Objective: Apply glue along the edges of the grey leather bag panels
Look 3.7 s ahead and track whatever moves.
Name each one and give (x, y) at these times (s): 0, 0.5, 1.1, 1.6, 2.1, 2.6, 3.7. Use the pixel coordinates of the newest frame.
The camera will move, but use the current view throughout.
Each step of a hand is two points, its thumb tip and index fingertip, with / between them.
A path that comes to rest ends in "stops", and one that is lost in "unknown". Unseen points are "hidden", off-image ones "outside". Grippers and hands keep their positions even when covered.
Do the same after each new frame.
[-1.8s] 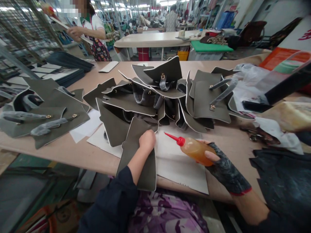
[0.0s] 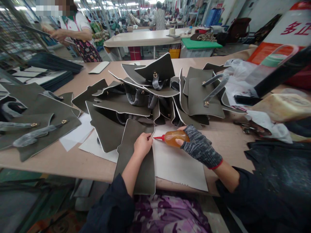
glue bottle with red nozzle: (175, 138) (179, 144) (183, 160) (188, 167) (191, 170) (181, 141) (201, 166)
left hand: (151, 137)/(153, 135) (150, 139)/(153, 134) (150, 139)/(153, 135) (150, 138)/(152, 134) (150, 138)/(152, 134) (150, 138)/(152, 135) (151, 144)/(155, 140)
right hand: (178, 139)/(179, 130) (180, 144)/(181, 135) (184, 159)/(185, 148) (189, 166)/(186, 154) (191, 164)/(188, 156) (181, 141)/(182, 132) (202, 156)/(196, 154)

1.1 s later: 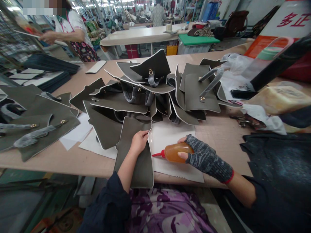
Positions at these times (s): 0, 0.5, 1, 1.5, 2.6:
glue bottle with red nozzle: (177, 153) (180, 159) (182, 161) (174, 135) (193, 157)
right hand: (180, 153)/(180, 143) (184, 159)/(182, 148) (186, 157)/(183, 150) (177, 136)/(178, 127) (197, 150)/(192, 148)

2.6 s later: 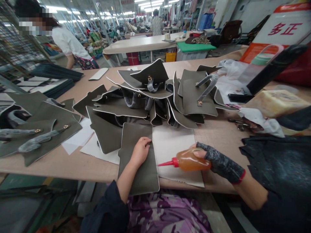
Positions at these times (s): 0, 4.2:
grey leather bag panel: (138, 159) (128, 158)
glue bottle with red nozzle: (191, 161) (214, 143)
left hand: (149, 144)/(152, 140) (104, 165)/(101, 155)

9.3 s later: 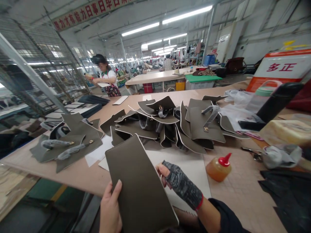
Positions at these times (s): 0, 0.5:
right hand: (159, 164)/(158, 177) (156, 179)/(156, 169)

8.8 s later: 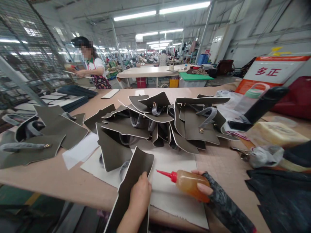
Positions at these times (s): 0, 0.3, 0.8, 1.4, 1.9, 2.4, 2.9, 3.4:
glue bottle with red nozzle: (192, 184) (181, 175) (174, 167) (176, 166) (177, 182) (181, 206) (182, 226) (222, 185)
right hand: (201, 180)/(196, 171) (185, 174)/(186, 165) (178, 169)/(178, 160) (179, 168)/(180, 159) (180, 183)/(180, 172) (185, 205)/(184, 192) (186, 225)/(184, 210) (227, 183)/(206, 178)

